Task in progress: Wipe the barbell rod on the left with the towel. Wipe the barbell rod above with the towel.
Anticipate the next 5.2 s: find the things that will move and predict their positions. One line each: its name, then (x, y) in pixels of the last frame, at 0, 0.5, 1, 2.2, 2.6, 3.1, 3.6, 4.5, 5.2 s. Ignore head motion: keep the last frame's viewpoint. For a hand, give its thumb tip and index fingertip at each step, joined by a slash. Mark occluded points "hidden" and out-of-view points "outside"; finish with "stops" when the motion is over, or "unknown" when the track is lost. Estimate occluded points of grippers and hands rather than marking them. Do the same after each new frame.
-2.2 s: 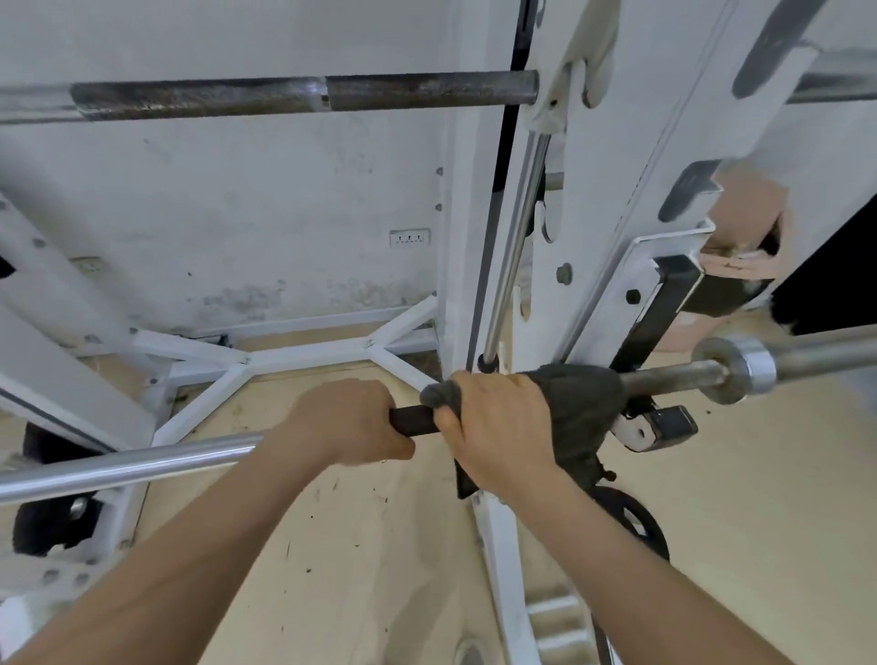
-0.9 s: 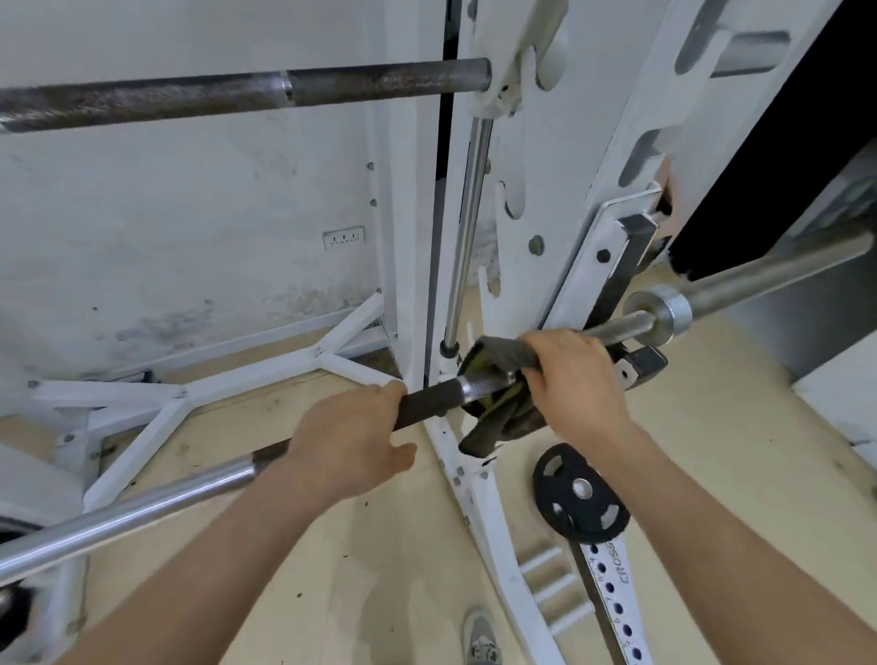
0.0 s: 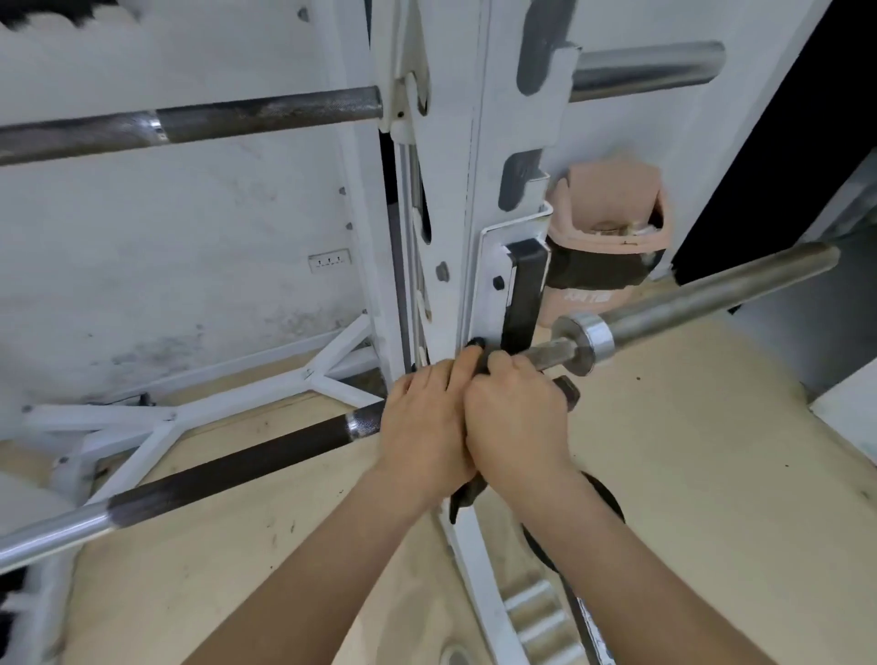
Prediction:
dark gray and green towel: (474, 425) (387, 446) outside outside outside outside outside outside outside
left hand: (480, 432)/(473, 346) (270, 504)/(277, 440) outside/(8, 537) outside outside outside outside outside outside
right hand: (498, 428)/(494, 404) (270, 469)/(280, 462) outside outside outside outside outside outside outside

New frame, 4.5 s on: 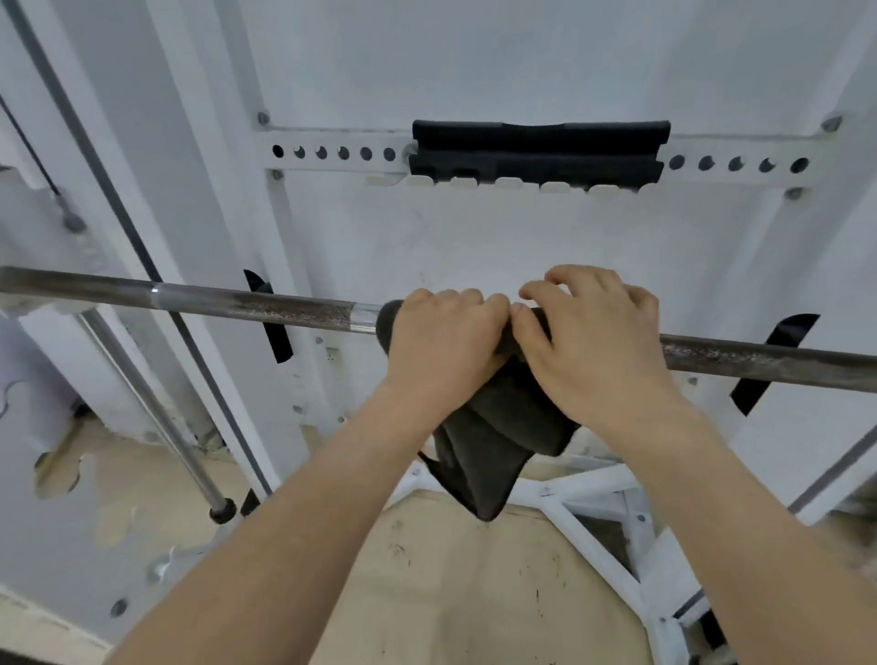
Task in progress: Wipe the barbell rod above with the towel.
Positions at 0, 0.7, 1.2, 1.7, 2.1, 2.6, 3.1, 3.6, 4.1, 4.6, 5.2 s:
dark gray and green towel: (493, 404) (301, 355) (333, 388) (252, 361) (81, 352) (125, 349) (274, 380) (558, 403) (528, 378) (723, 442) outside
left hand: (493, 331)/(476, 338) (312, 313)/(290, 311) (445, 356)/(445, 324) (261, 317)/(229, 304) (86, 294)/(75, 285) (146, 299)/(132, 292) (331, 322)/(303, 315) (534, 376)/(528, 310) (613, 364)/(617, 282) (792, 371)/(708, 339) outside
right hand: (523, 303)/(520, 299) (374, 332)/(378, 293) (514, 296)/(524, 321) (272, 336)/(274, 264) (60, 298)/(64, 234) (186, 292)/(180, 271) (377, 321)/(385, 315) (649, 372)/(632, 302) (752, 218)/(694, 213) outside outside

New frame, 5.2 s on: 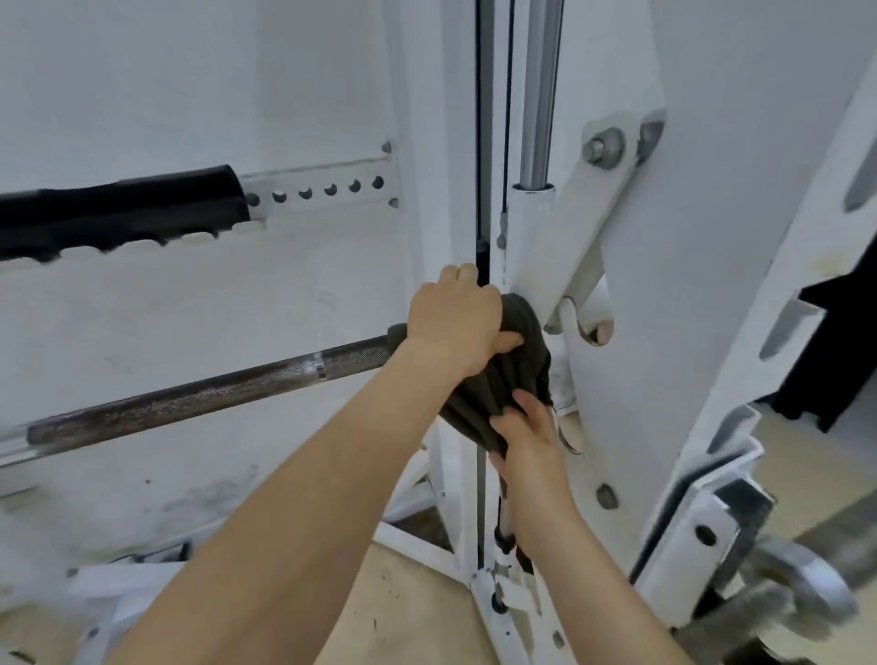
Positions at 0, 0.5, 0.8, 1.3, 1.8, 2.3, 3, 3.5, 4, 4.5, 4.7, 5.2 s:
dark gray and green towel: (496, 373) (262, 434) (75, 480) (407, 415) (429, 415) (502, 406) (434, 362) (395, 443) (158, 600) (631, 584) (803, 585) outside
left hand: (514, 332)/(480, 303) (204, 404)/(182, 389) (34, 455)/outside (385, 357)/(368, 340) (436, 357)/(407, 332) (482, 333)/(485, 301) (279, 349)/(303, 323) (207, 447)/(228, 364) (167, 558)/(173, 454) (546, 548)/(529, 549) (783, 657)/(744, 577) outside
right hand: (493, 415)/(507, 384) (325, 329)/(331, 340) (144, 384)/(149, 412) (441, 315)/(444, 347) (471, 335)/(459, 331) (510, 374)/(509, 343) (462, 303)/(447, 313) (390, 387)/(386, 350) (206, 502)/(196, 495) (682, 545)/(689, 532) outside/(874, 455) outside

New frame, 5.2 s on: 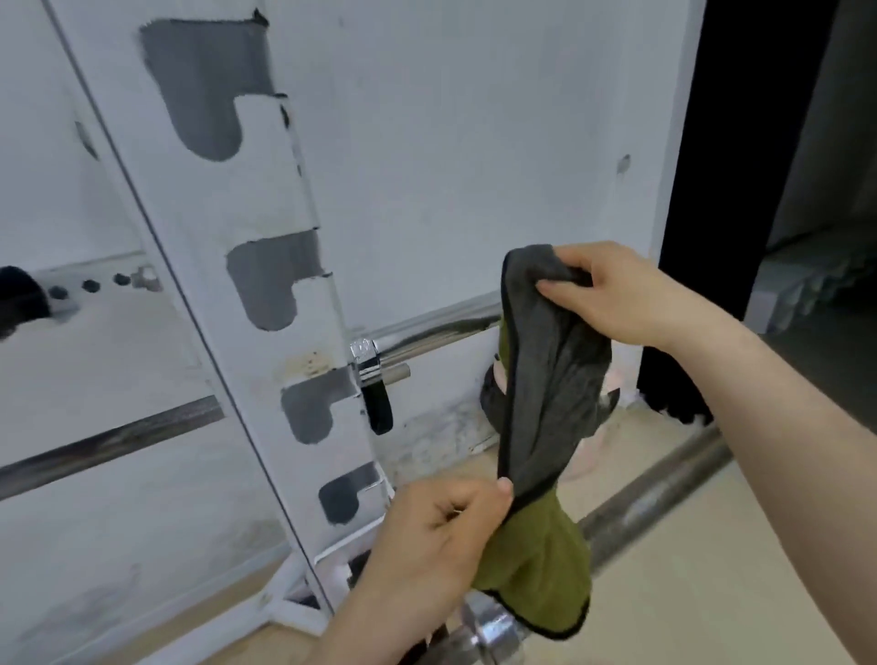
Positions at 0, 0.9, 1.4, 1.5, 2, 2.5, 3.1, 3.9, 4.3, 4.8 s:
dark gray and green towel: (545, 432) (403, 339) (465, 356) (473, 371) (466, 368) (447, 378) (503, 350) (529, 338) (544, 324) (522, 342)
left hand: (513, 467)/(462, 534) (446, 424)/(414, 383) (457, 411)/(440, 361) (454, 411)/(441, 363) (436, 395)/(428, 351) (393, 297)/(398, 297) (427, 345)/(419, 318) (442, 343)/(444, 318) (451, 342)/(444, 330) (434, 342)/(425, 336)
right hand: (540, 281)/(532, 291) (317, 330)/(322, 329) (413, 293)/(424, 323) (369, 314)/(373, 336) (398, 316)/(402, 325) (415, 352)/(408, 326) (483, 338)/(470, 312) (527, 319)/(524, 291) (479, 330)/(479, 305) (454, 350)/(456, 321)

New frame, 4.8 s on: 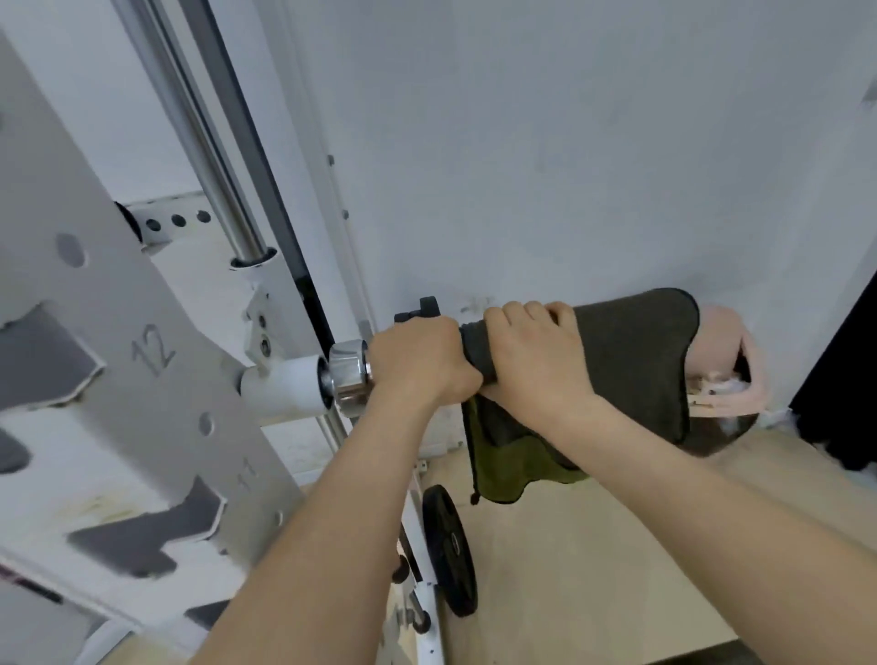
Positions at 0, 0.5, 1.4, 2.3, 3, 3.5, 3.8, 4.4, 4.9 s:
dark gray and green towel: (589, 391) (497, 380) (461, 391) (514, 381) (647, 382) (516, 422) (407, 456) (360, 401) (495, 420)
left hand: (459, 370)/(452, 356) (385, 447)/(347, 358) (384, 431)/(320, 354) (401, 419)/(374, 334) (527, 311)/(496, 348) (420, 364)/(447, 332) (422, 452)/(430, 437) (392, 436)/(351, 399) (438, 383)/(455, 357)
right hand: (491, 380)/(502, 340) (375, 404)/(394, 345) (315, 320)/(329, 325) (388, 361)/(393, 339) (702, 299)/(687, 293) unknown

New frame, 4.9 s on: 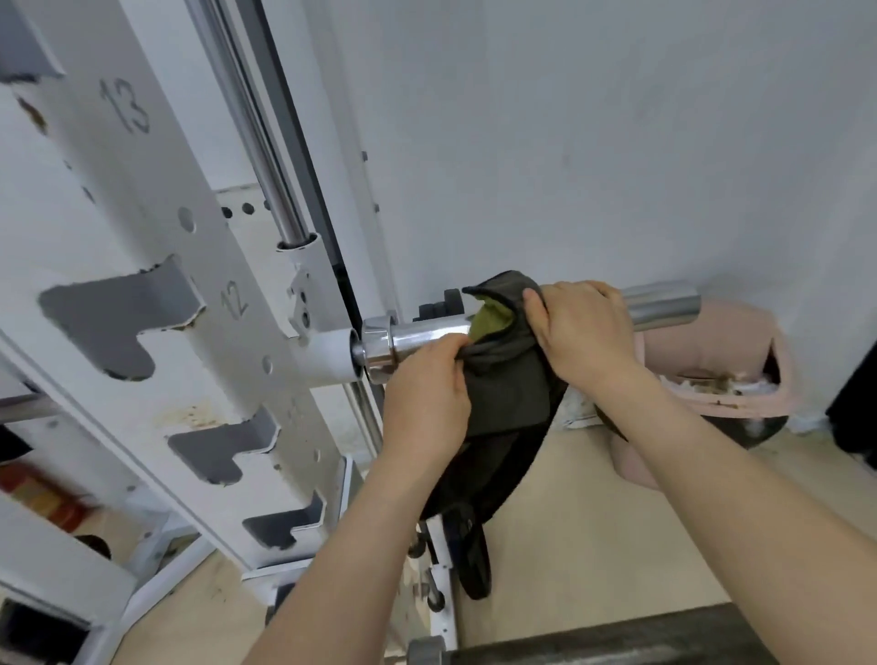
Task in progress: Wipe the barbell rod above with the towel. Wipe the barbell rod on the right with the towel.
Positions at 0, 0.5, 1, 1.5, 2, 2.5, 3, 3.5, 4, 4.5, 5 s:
dark gray and green towel: (507, 391) (520, 479) (206, 607) outside outside outside hidden hidden outside outside outside
left hand: (456, 354)/(472, 333) (511, 450)/(494, 415) (163, 481)/(187, 493) outside unknown
right hand: (531, 289)/(544, 323) (521, 407)/(498, 420) outside/(269, 525) outside outside outside unknown

